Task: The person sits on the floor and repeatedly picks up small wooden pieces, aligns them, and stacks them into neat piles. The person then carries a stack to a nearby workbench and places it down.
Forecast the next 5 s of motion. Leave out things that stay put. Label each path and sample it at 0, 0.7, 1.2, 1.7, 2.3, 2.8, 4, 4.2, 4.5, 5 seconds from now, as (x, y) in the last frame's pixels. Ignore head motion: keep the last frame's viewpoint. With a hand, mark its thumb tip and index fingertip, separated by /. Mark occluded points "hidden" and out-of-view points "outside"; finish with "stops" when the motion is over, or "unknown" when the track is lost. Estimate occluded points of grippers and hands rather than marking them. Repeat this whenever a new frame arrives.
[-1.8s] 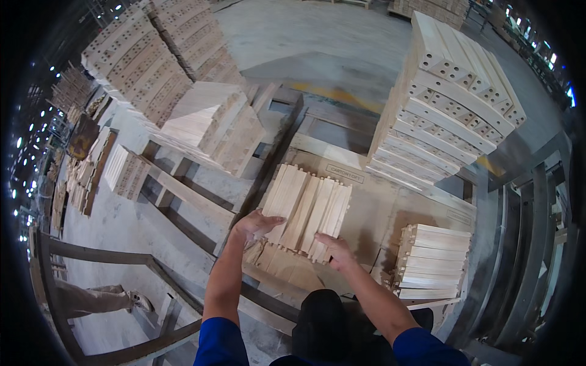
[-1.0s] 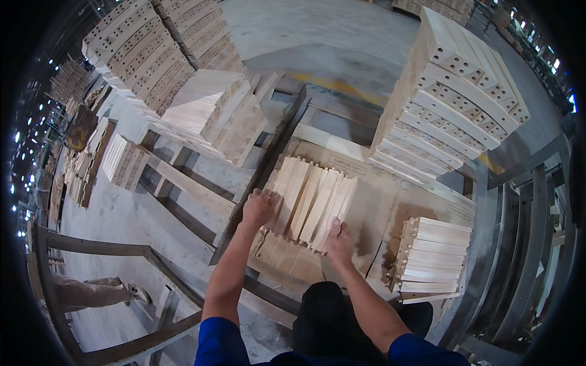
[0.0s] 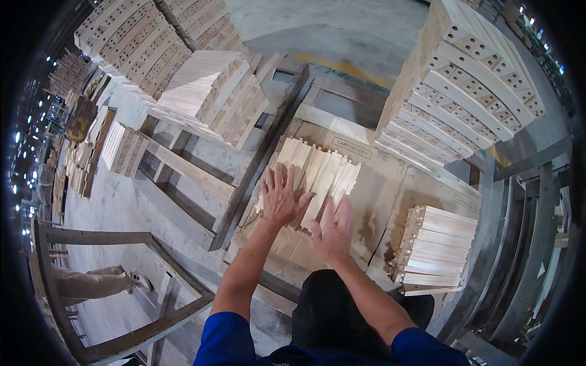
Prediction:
left hand: (309, 193)/(290, 164) (292, 185)/(274, 166) (288, 185)/(270, 167) (285, 164)/(267, 148) (424, 245)/(428, 225) (438, 217)/(431, 205) (408, 244)/(403, 242) (414, 251)/(409, 247) (414, 267)/(412, 259) (410, 263)/(405, 245)
right hand: (312, 223)/(327, 198) (318, 212)/(333, 186) (323, 168)/(333, 143) (323, 211)/(342, 190) (418, 281)/(417, 281) (413, 276)/(412, 280) (435, 284)/(432, 279) (435, 285)/(434, 275) (431, 289)/(432, 280) (427, 282)/(430, 276)

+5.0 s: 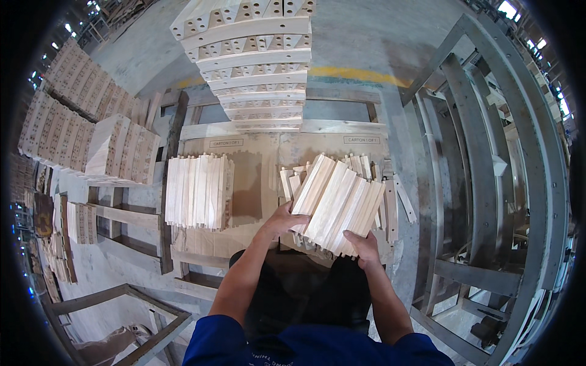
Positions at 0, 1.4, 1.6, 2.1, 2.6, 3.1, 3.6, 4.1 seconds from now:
small bundle of wooden slats: (361, 215) (367, 204) (367, 203) (283, 170) (198, 170) (188, 169) (184, 169) (195, 169)
small bundle of wooden slats: (335, 205) (330, 216) (327, 213) hidden hidden hidden hidden (278, 185)
thin bundle of wooden slats: (312, 189) (310, 192) (306, 191) hidden hidden hidden hidden (262, 177)
left hand: (310, 219)/(305, 205) (312, 211)/(295, 183) (312, 210)/(296, 184) (266, 211)/(255, 200) (198, 250)/(183, 255) (207, 247)/(191, 255) (201, 247)/(187, 255) (152, 159)/(162, 156)
right hand: (344, 232)/(352, 225) (344, 225)/(384, 205) (349, 223)/(386, 204) (299, 210)/(299, 160) (221, 194)/(201, 157) (207, 182)/(188, 154) (201, 184)/(190, 150) (232, 154)/(230, 156)

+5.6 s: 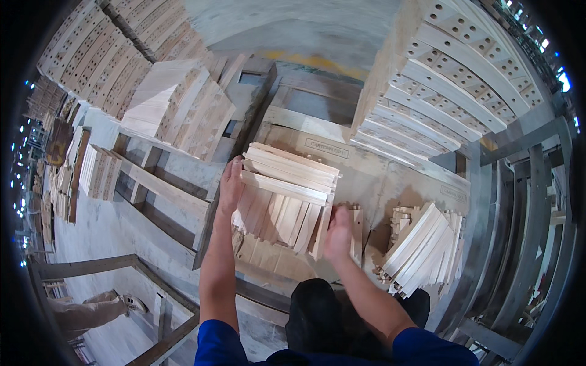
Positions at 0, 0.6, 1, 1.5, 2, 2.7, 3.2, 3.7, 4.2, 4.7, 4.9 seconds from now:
small bundle of wooden slats: (428, 253) (428, 253) (428, 253) (428, 253) (428, 253) (428, 253) (435, 252) (435, 250) (427, 247) (260, 206) (260, 204)
thin bundle of wooden slats: (409, 240) (409, 240) (409, 240) (409, 240) (409, 240) (434, 241) (430, 240) (429, 239) (375, 257) (245, 263) (246, 256)
left hand: (237, 160)/(243, 157) (238, 164)/(243, 161) (238, 165)/(244, 161) (285, 208)/(265, 187) (268, 187)/(237, 166) (410, 258)/(400, 229) (403, 251)/(400, 222) (414, 247)/(404, 224) (375, 265)/(359, 252) (259, 257)/(248, 258) (264, 251)/(254, 252)
right hand: (346, 204)/(338, 196) (315, 222)/(320, 212) (322, 220)/(329, 209) (318, 154)/(320, 152) (308, 202)/(303, 157) (414, 278)/(438, 269) (394, 272)/(433, 257) (402, 267)/(438, 253) (401, 278)/(433, 253) (292, 235)/(265, 200) (288, 232)/(263, 198)

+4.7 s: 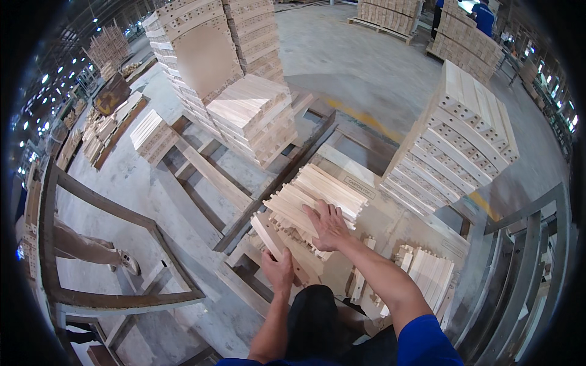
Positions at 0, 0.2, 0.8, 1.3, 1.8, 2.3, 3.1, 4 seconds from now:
small bundle of wooden slats: (300, 210) (299, 209) (314, 212) stops
thin bundle of wooden slats: (277, 245) (277, 241) (287, 229) (303, 232) (304, 229) (298, 231) stops
single wooden slat with holes: (361, 274) (361, 274) (361, 274) (361, 274) (361, 274) (361, 274) (366, 262) (387, 276)
left hand: (286, 248)/(275, 249) (291, 246)/(279, 247) (307, 231)/(282, 237) (295, 229)/(286, 230) (276, 184)/(285, 185) (283, 168)/(290, 168) (368, 270)/(363, 255) (389, 281)/(383, 278)
right hand: (317, 239)/(307, 205) (315, 236)/(304, 204) (327, 253)/(341, 235) (329, 253)/(338, 249) (340, 231)/(356, 230) (341, 228)/(357, 227) (388, 301)/(403, 294) (416, 327)/(422, 324)

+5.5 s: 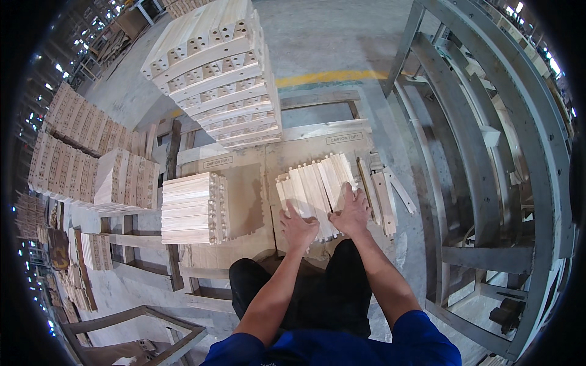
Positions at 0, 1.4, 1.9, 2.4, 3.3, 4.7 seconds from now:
small bundle of wooden slats: (338, 186) (329, 178) (199, 222) (185, 228) (169, 202) (168, 211)
thin bundle of wooden slats: (293, 201) (281, 210) stops
left hand: (311, 220)/(284, 201) (289, 226)/(267, 213) (199, 248)/(173, 224) (192, 244)/(173, 216) (180, 222)/(158, 212) (208, 206)/(184, 196)
right hand: (335, 214)/(351, 182) (335, 211)/(337, 170) (232, 231)/(202, 210) (208, 226)/(176, 226) (254, 233)/(245, 210) (313, 217)/(340, 195)

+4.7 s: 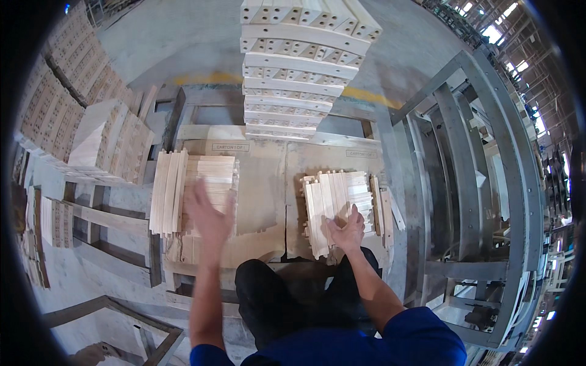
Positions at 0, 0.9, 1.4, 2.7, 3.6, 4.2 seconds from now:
small bundle of wooden slats: (336, 203) (335, 196) (300, 189) (200, 197) stops
thin bundle of wooden slats: (316, 218) (312, 205) (268, 230) (210, 244) (262, 251) (241, 223)
left hand: (232, 196)/(202, 178) (323, 225)/(296, 205) (281, 248)/(260, 231) (235, 271)/(201, 254) (233, 266)/(210, 243) (256, 246)/(261, 244)
right hand: (330, 222)/(358, 204) (324, 217)/(345, 186) (291, 206)/(316, 175) (226, 261)/(224, 246) (264, 262)/(258, 240) (263, 221)/(264, 194)

